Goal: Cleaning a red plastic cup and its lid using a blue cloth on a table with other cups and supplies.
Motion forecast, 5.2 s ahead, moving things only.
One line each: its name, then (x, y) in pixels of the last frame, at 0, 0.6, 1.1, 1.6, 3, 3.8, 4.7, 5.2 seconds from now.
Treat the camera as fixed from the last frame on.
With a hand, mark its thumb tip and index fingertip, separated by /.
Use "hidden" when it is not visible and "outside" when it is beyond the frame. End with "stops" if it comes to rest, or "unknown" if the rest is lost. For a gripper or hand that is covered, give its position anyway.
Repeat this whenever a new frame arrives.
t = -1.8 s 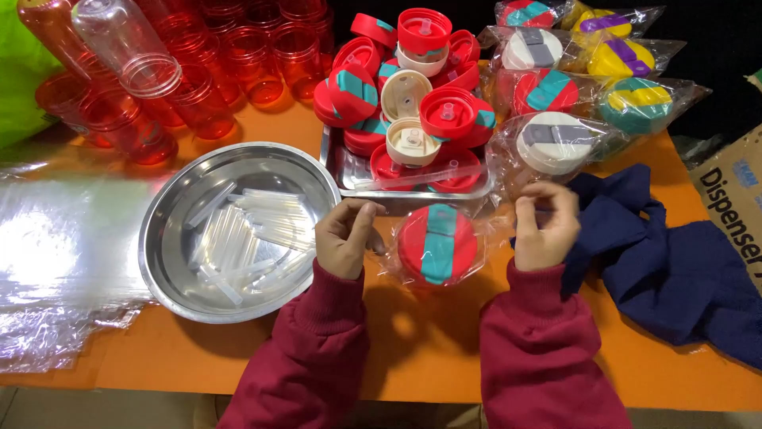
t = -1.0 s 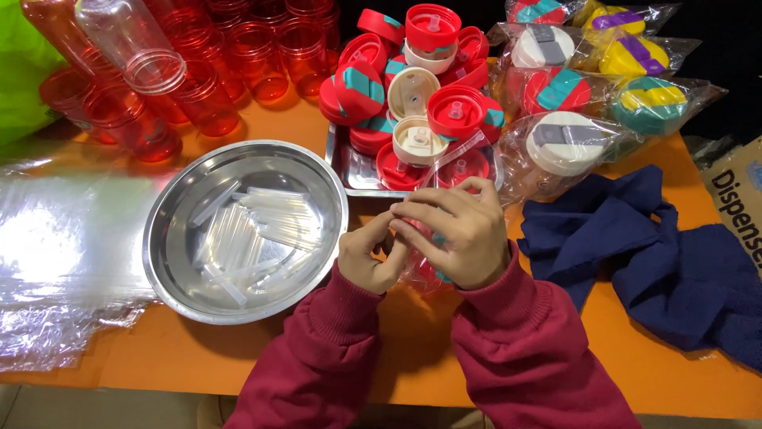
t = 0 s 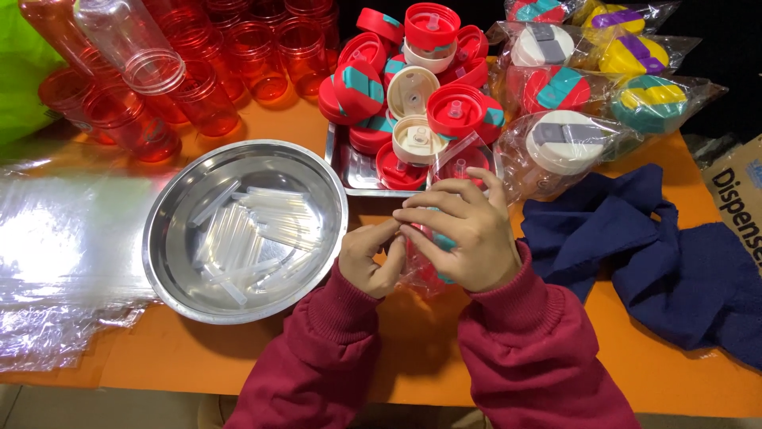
red cup with red-teal lid in clear bag: (426, 255) (429, 253) (429, 257) (441, 248) (438, 243) (428, 238) (433, 234) (427, 241)
left hand: (401, 236)/(420, 225) (405, 234)/(421, 239) (406, 232)/(417, 219) (402, 235)/(419, 216) (410, 239)/(362, 170) (397, 219)/(413, 204) (383, 212)/(395, 193) (373, 245)/(379, 177)
right hand: (401, 221)/(401, 216) (406, 220)/(405, 220) (405, 217)/(403, 216) (455, 167)/(456, 161) (503, 210)/(508, 196) (509, 203)/(500, 182) (528, 191)/(527, 192) (499, 250)/(494, 195)

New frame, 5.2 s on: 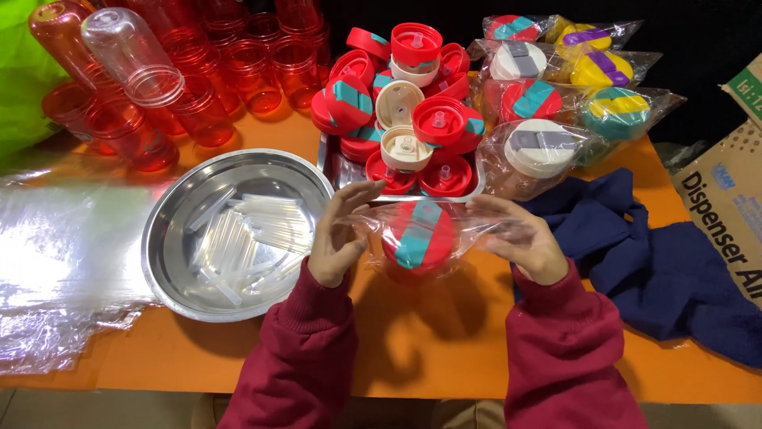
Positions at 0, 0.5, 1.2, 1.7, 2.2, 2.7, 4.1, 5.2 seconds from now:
left hand: (367, 242)/(372, 178) (368, 223)/(379, 217) (354, 246)/(359, 249) (384, 261)/(384, 262) (379, 277)/(381, 262) (377, 280)/(378, 261) (378, 282)/(382, 277) (381, 256)/(376, 253)
right hand: (484, 246)/(478, 196) (484, 229)/(480, 224) (495, 239)/(497, 263) (494, 238)/(490, 264) (570, 210)/(516, 212) (516, 242)/(518, 202) (476, 275)/(474, 254) (471, 255)/(470, 251)

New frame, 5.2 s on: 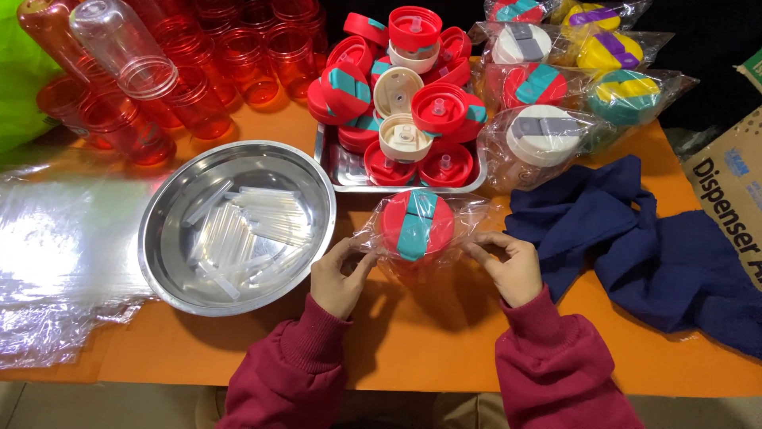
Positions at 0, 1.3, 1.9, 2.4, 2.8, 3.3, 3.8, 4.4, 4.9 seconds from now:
red cup with red-teal lid in clear bag: (416, 231) (419, 232) (420, 236) (435, 230) (422, 228) (398, 209) (413, 215) (417, 219) (429, 242)
left hand: (377, 250)/(372, 247) (378, 250)/(380, 248) (407, 303)/(390, 233) (444, 271)/(428, 230) (423, 230)/(418, 211) (386, 206)/(371, 191) (405, 227)/(394, 202) (409, 222)/(403, 213) (423, 254)/(414, 243)
right hand: (470, 247)/(469, 243) (475, 251)/(472, 243) (459, 282)/(476, 214) (435, 263)/(453, 214) (450, 228)/(452, 217) (453, 235)/(441, 205) (415, 276)/(428, 232) (496, 213)/(472, 207) (490, 256)/(472, 213)

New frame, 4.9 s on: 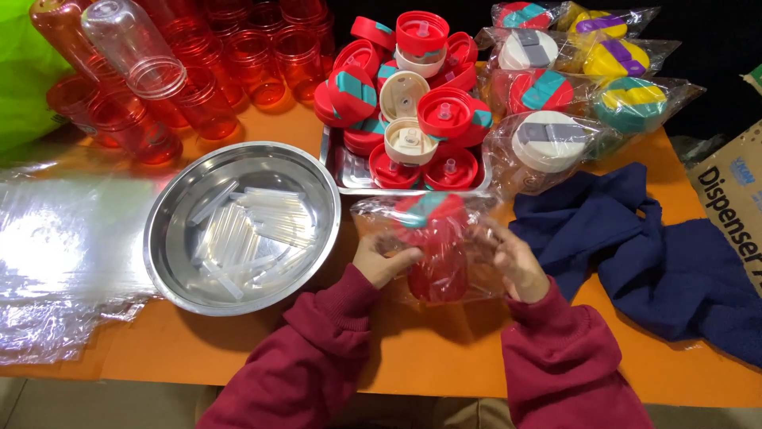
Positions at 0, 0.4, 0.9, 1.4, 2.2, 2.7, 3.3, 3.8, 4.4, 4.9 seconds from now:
red cup with red-teal lid in clear bag: (435, 244) (455, 250) (493, 218) (501, 218) (458, 241) (456, 239) (449, 228) stops
left hand: (429, 256)/(419, 245) (426, 259)/(426, 229) (414, 233)/(403, 242) (413, 237)/(409, 241) (428, 254)/(422, 251) (423, 242)/(423, 250) (392, 221)/(392, 206) (390, 218)/(387, 223) (386, 217)/(390, 213) (385, 220)/(385, 212)
right hand: (497, 259)/(478, 216) (477, 251)/(459, 239) (510, 230)/(501, 199) (527, 232)/(514, 198) (464, 275)/(464, 249) (467, 278)/(471, 237) (531, 232)/(506, 201) (521, 223)/(510, 211) (523, 233)/(525, 207) (529, 227)/(534, 224)

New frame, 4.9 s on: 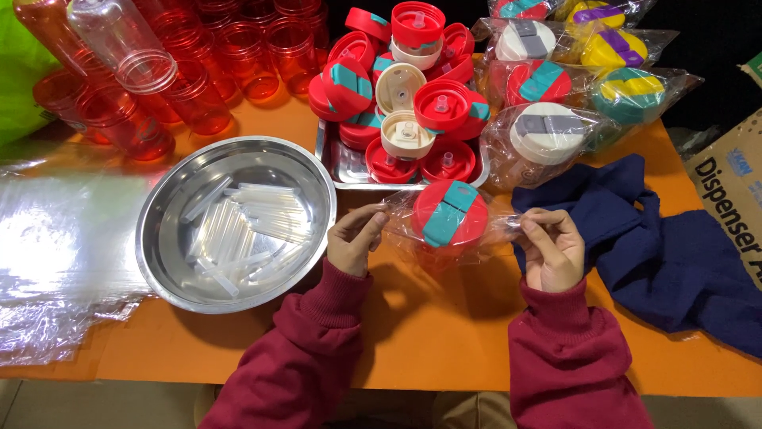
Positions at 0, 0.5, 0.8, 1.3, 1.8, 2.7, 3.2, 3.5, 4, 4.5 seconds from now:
left hand: (383, 217)/(382, 209) (408, 248)/(381, 191) (403, 233)/(407, 215) (415, 257)/(367, 187) (406, 247)/(397, 213) (367, 203)/(362, 208) (377, 220)/(365, 198) (399, 235)/(392, 188) (453, 267)/(428, 206) (455, 273)/(430, 209)
right hand: (529, 223)/(534, 219) (513, 248)/(543, 207) (493, 243)/(495, 213) (487, 252)/(528, 189) (453, 251)/(475, 236) (462, 254)/(482, 237) (461, 256)/(482, 240) (463, 257)/(483, 242) (453, 259)/(476, 242) (463, 250)/(469, 238)

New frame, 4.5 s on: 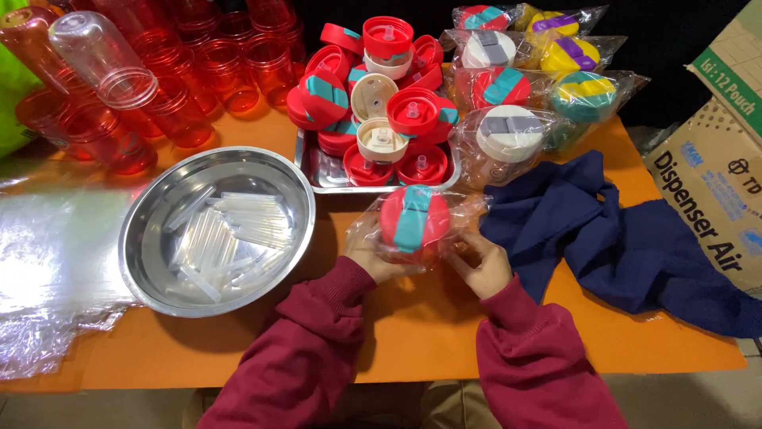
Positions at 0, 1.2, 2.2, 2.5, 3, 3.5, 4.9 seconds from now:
red cup with red-teal lid in clear bag: (414, 225) (497, 209) (669, 99) (613, 130) (596, 143) (600, 143) (614, 127)
dark blue cloth: (599, 238) (599, 238) (604, 224) (595, 233) (650, 245) stops
left hand: (429, 267)/(404, 209) (489, 258)/(476, 204) (570, 264)/(557, 236) (549, 286)/(547, 269) (498, 200)/(515, 154) (486, 200)/(496, 153) (434, 215)/(428, 148)
right hand: (437, 246)/(442, 235) (484, 270)/(528, 205) (631, 126)/(688, 96) (580, 158)/(629, 127) (570, 172)/(613, 147) (577, 178)/(629, 154) (484, 163)/(524, 129)

